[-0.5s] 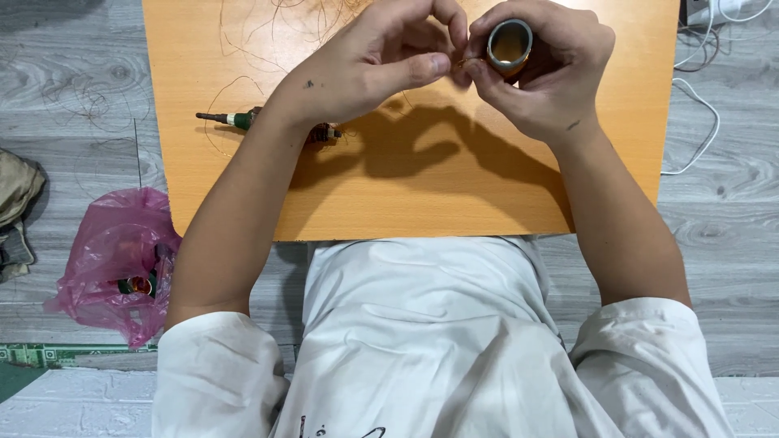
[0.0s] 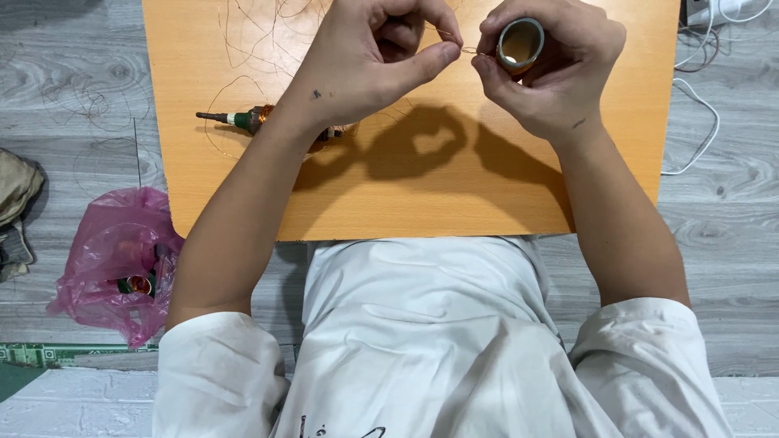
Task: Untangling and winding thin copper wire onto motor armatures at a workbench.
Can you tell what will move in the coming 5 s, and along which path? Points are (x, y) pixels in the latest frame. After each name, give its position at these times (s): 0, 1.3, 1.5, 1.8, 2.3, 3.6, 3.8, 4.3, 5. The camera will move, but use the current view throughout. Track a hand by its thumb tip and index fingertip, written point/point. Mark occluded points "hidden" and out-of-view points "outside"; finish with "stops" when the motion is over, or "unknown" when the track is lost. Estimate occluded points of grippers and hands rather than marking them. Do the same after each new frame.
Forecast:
thin loose copper wire: (465, 50) (465, 62) (470, 62) (471, 50) (463, 45) (462, 31) (462, 35) (472, 43) (474, 38)
left hand: (456, 46)/(453, 49) (465, 48)/(463, 55) (474, 57)/(468, 60) (462, 40)/(440, 20) (455, 47)/(445, 49) (456, 34)/(446, 42) (459, 40)/(450, 42) (464, 44)/(457, 49) (470, 37)/(466, 26)
right hand: (475, 48)/(491, 34) (473, 55)/(479, 33) (474, 60)/(478, 33) (483, 43)/(483, 43) (472, 39)/(483, 31) (469, 35)/(486, 33) (468, 32)/(486, 32) (472, 26)/(494, 35) (482, 31)/(506, 33)

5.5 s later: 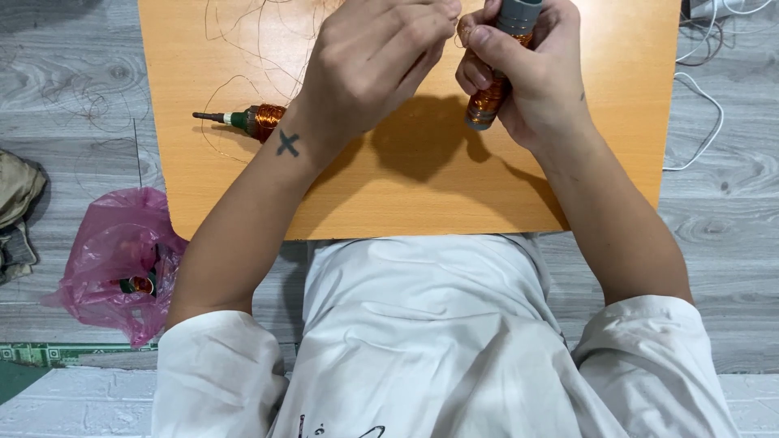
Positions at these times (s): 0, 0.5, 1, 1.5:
gray tube wound with copper wire: (502, 61) (513, 52) (518, 47) (500, 64)
left hand: (449, 25)/(450, 23) (452, 36)/(453, 29) (448, 31)/(455, 40) (451, 37)/(450, 43)

